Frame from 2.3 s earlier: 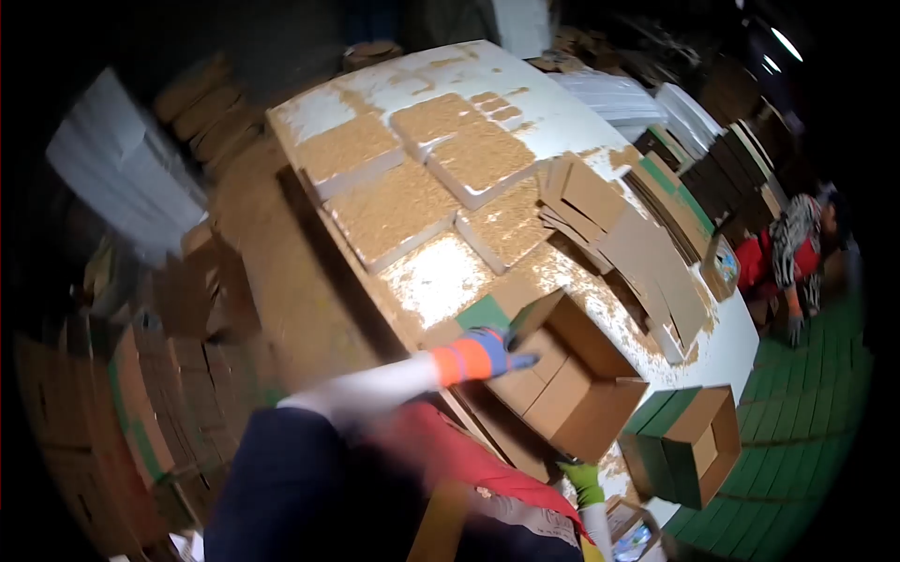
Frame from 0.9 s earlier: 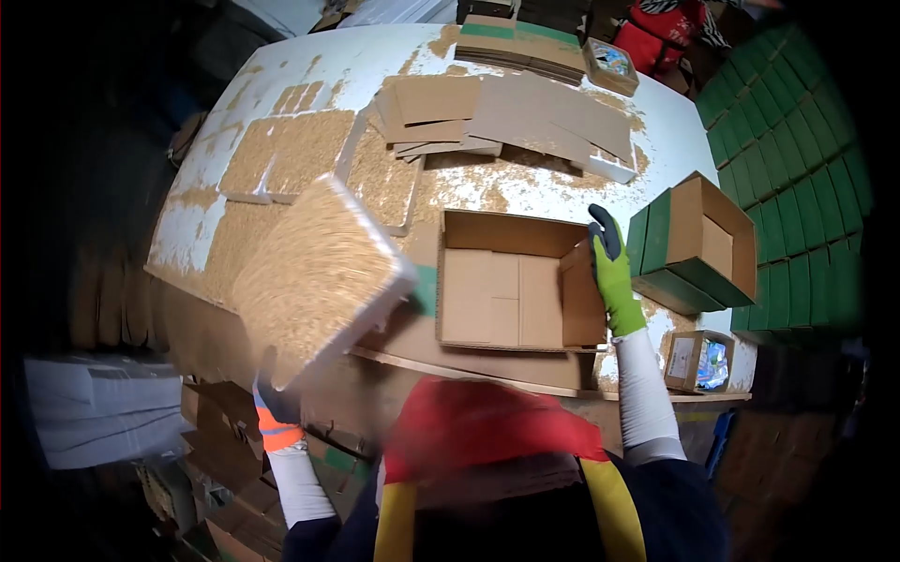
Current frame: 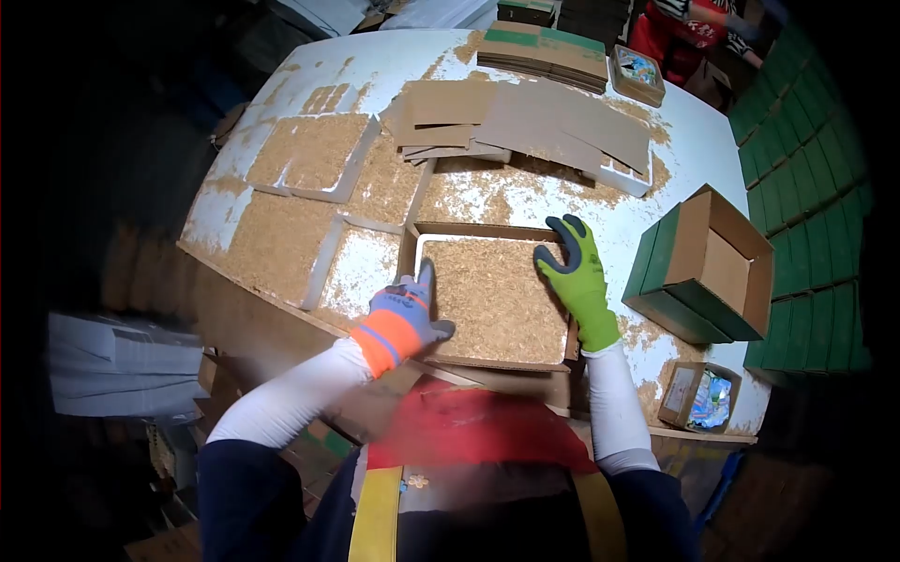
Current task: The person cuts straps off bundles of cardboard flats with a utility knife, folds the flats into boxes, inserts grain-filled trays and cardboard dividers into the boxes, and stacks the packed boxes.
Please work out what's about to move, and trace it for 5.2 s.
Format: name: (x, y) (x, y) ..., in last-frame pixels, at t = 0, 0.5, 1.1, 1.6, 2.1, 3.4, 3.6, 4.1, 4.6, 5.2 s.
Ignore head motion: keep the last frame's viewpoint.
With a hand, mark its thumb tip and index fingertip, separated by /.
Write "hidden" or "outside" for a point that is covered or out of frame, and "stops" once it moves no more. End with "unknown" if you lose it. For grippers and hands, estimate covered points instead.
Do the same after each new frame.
green and brown cardboard box: (489, 298) (491, 300) (488, 296) (488, 296) (489, 295) (730, 238) (742, 264) (727, 250) stops
green and brown cardboard box: (403, 291) (403, 291) (403, 291) (403, 291) (403, 291) (403, 291) (403, 291) (403, 291) (469, 302) (467, 286)
brown cardboard divider sheet: (447, 103) (447, 103) (416, 96) (429, 108) (510, 282) (729, 243) (756, 270) (747, 256) stops
left hand: (453, 328)/(419, 264) (439, 159)/(436, 145) (391, 102)/(396, 104) (348, 156)/(340, 132) (430, 312)/(450, 273) (704, 216)/(680, 210) (714, 241)/(672, 225) (611, 241)/(602, 227) (374, 356)/(379, 307) (525, 404)/(545, 376)
right hand: (542, 253)/(553, 223) (514, 323)/(511, 269) (702, 392)/(718, 385) (734, 374)/(735, 368) (563, 314)/(572, 274) (763, 334)/(752, 316) (746, 348)/(745, 337) (725, 354)/(730, 343) (581, 347)/(600, 308) (505, 222)/(515, 195)

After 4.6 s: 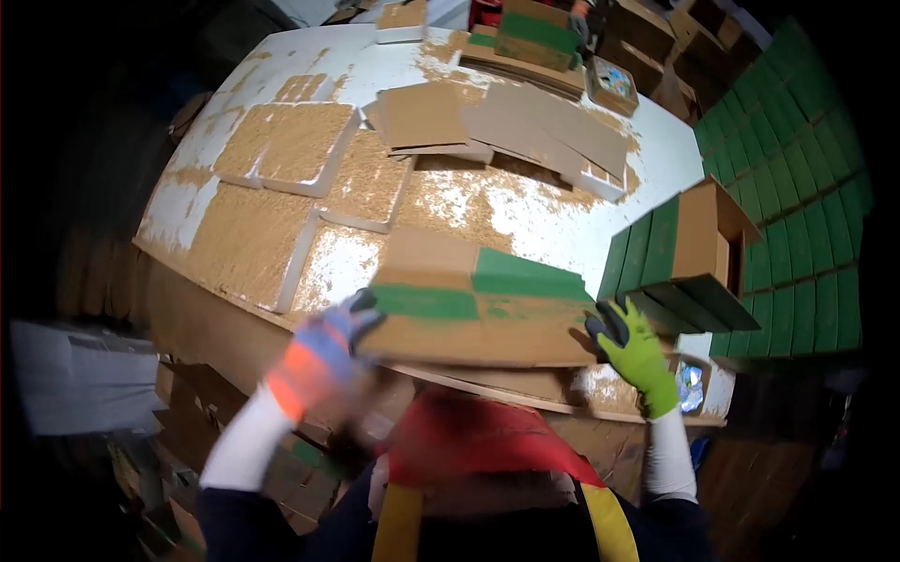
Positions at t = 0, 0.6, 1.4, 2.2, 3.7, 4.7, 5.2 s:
green and brown cardboard box: (478, 302) (498, 279) (498, 279) (511, 269) (539, 298) (506, 300) (480, 296)
white grain-filled tray: (256, 246) (256, 246) (256, 246) (256, 246) (432, 263) (499, 299) (485, 303)
left hand: (376, 362)/(380, 309) (550, 398)/(567, 369) (490, 304)/(496, 265) (461, 307)/(423, 250) (336, 306)/(338, 282) (453, 330)/(431, 274) (434, 325)/(434, 292)
right hand: (586, 341)/(599, 305) (517, 223)/(526, 197) (541, 309)/(538, 277) (578, 338)/(577, 315) (578, 263)/(583, 238) (675, 332)/(708, 320) (711, 428)/(712, 425)

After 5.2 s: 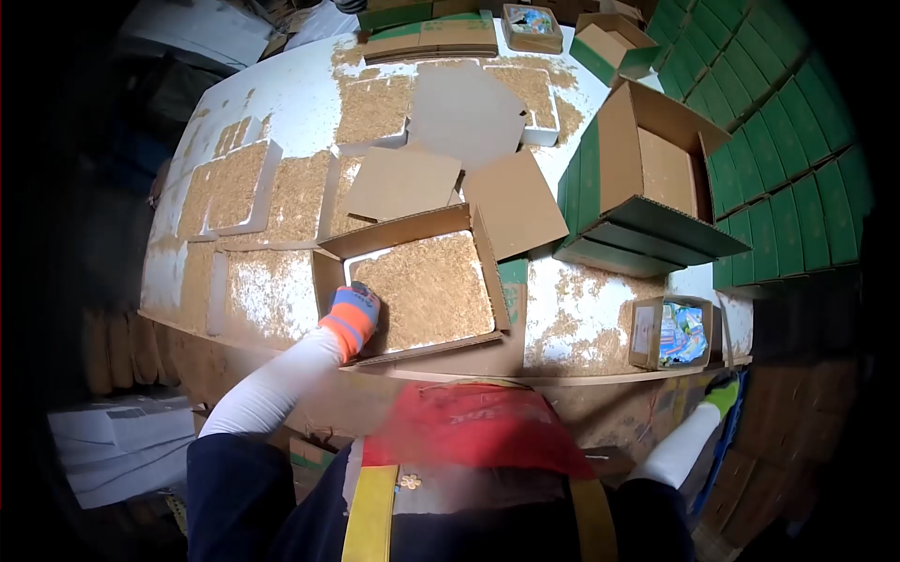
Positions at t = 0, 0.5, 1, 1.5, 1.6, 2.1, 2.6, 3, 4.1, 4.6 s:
green and brown cardboard box: (412, 285) (418, 289) (429, 292) (429, 292) (429, 292) (405, 299) (406, 287) (469, 113) (692, 146) (692, 146)
green and brown cardboard box: (509, 302) (509, 302) (509, 302) (509, 302) (509, 302) (509, 302) (509, 302) (509, 302) (406, 304) (353, 251)
white grain-filled tray: (419, 291) (421, 294) (433, 294) (450, 295) (450, 295) hidden hidden hidden hidden hidden
brown cardboard divider sheet: (726, 330) (760, 351) (453, 249) (406, 210) (376, 220) (401, 292) (403, 290) (441, 134) (714, 156) (714, 156)
small colorful packet: hidden hidden hidden (687, 320) (667, 284) hidden hidden hidden hidden hidden
left hand: (369, 325)/(362, 294) (395, 327)/(395, 280) (375, 298)/(425, 270) (323, 302)/(342, 254) (319, 314)/(333, 264) (416, 348)/(439, 333) (373, 309)/(344, 285) (372, 164)/(415, 156) (348, 357)/(310, 337) (340, 270)/(319, 201)
right hand: (729, 372)/(730, 368) (723, 417)/(732, 404) (585, 335)/(588, 300) (682, 318)/(685, 311) (655, 312)/(660, 296) (548, 271)/(547, 257) (468, 278)/(485, 244) (663, 220)/(685, 186) (480, 340)/(530, 319) (414, 218)/(433, 197)

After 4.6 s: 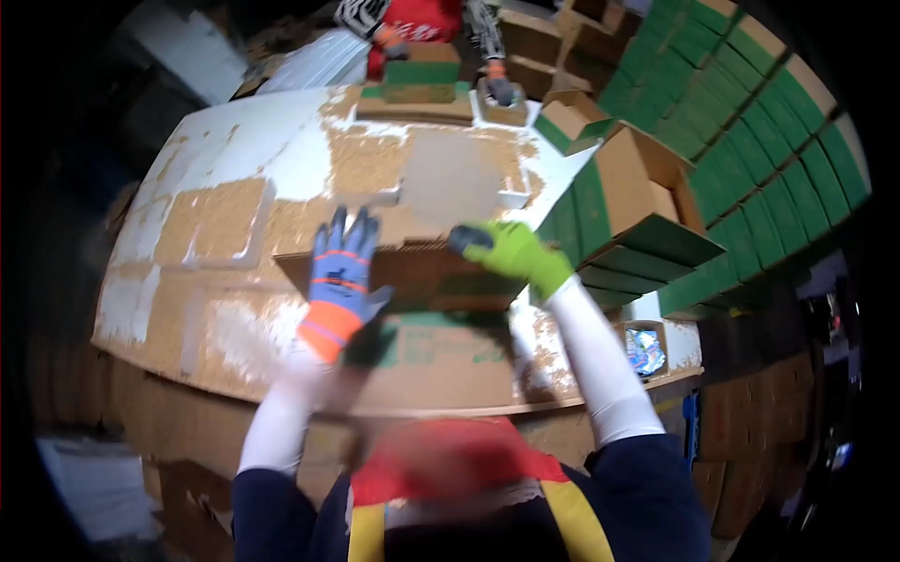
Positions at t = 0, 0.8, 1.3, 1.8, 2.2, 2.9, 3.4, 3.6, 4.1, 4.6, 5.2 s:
green and brown cardboard box: (408, 274) (428, 296) (446, 292) (429, 315) (461, 271) (429, 334) (428, 330) (430, 321) (417, 371) (435, 340) (427, 332)
white grain-filled tray: (172, 323) (172, 323) (172, 323) (172, 323) (172, 323) (179, 322) (180, 331) (196, 338) (409, 309) (431, 328) (423, 340)
left hand: (379, 296)/(374, 227) (371, 296)/(373, 250) (415, 299)/(420, 269) (399, 300)/(351, 280) (423, 357)/(382, 285) (164, 352)/(172, 388) (166, 352)/(176, 361) (177, 376)/(193, 364) (343, 326)/(346, 317) (407, 360)/(353, 309) (346, 251)/(358, 227)
right hand: (457, 251)/(464, 237) (491, 232)/(489, 182) (483, 345)/(474, 321) (485, 275)/(502, 233) (544, 314)/(527, 305) (483, 282)/(487, 256) (489, 273)/(500, 251) (497, 267)/(498, 250) (495, 266)/(500, 244) (477, 285)/(483, 267) (586, 323)/(600, 307)

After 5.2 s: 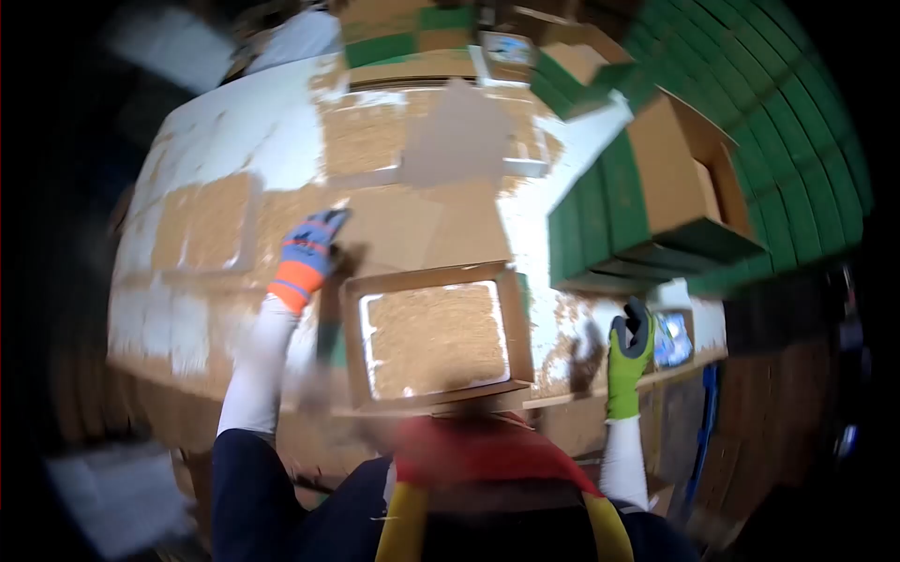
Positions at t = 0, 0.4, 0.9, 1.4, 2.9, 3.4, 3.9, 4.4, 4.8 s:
green and brown cardboard box: (436, 337) (436, 337) (436, 337) (436, 337) (436, 337) (430, 323) (721, 136) (716, 158) (716, 158)
green and brown cardboard box: (335, 344) (335, 344) (335, 344) (335, 344) (335, 344) (335, 344) (335, 344) (335, 344) (417, 347)
brown cardboard divider sheet: (387, 229) (397, 221) (379, 211) (414, 326) (426, 347) (443, 321) (717, 120) hidden hidden
left hand: (339, 253)/(349, 224) (353, 241)/(373, 215) (353, 236)/(364, 212) (429, 377)/(463, 362) (323, 347)/(317, 326) (366, 323)/(369, 310) (638, 104)/(636, 124) (515, 146)/(520, 153) (358, 401)/(316, 380)
right hand: (613, 324)/(630, 305) (630, 367)/(640, 359) (612, 340)/(622, 328) (535, 333)/(546, 304) (528, 330)/(532, 302) (484, 325)/(504, 286) (741, 251)/(743, 236) (721, 265)/(742, 266) (501, 372)/(535, 348)

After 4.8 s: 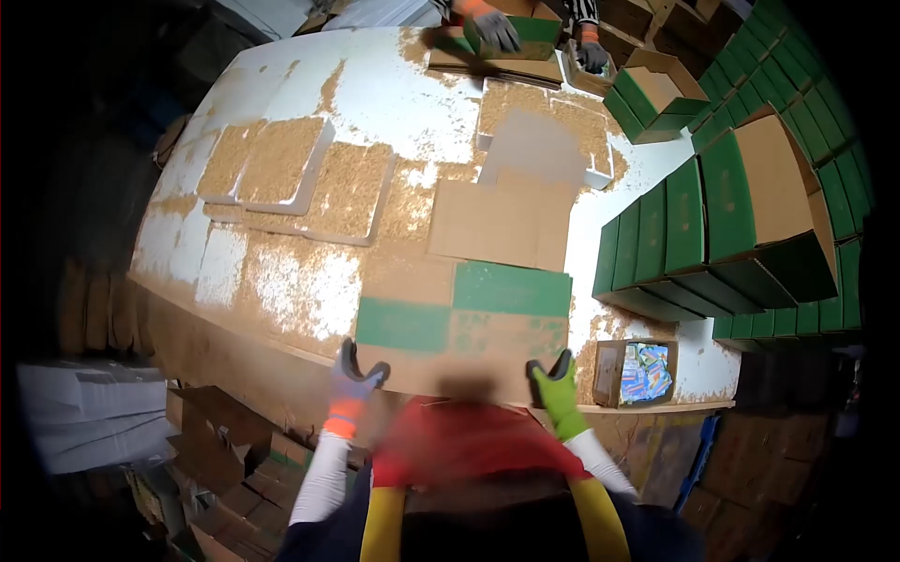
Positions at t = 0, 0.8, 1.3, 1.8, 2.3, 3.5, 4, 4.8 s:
green and brown cardboard box: (461, 323) (445, 288) (470, 315) (477, 320) (473, 336) (407, 310) (435, 312) (447, 314)
white grain-filled tray: (349, 191) (349, 191) (349, 191) (349, 191) (349, 191) (353, 212) (401, 155) (426, 294)
left hand: (389, 365)/(348, 336) (454, 307)/(466, 259) (430, 335)/(441, 305) (422, 310)/(444, 288) (436, 315)/(389, 290) (372, 352)/(356, 325) (381, 347)/(363, 316) (367, 308)/(371, 301)
right hand: (532, 366)/(567, 352) (529, 241)/(535, 223) (470, 237)/(476, 211) (513, 365)/(500, 329) (555, 304)/(567, 265) (385, 189)/(405, 175) (444, 128)/(452, 114) (507, 314)/(532, 267)

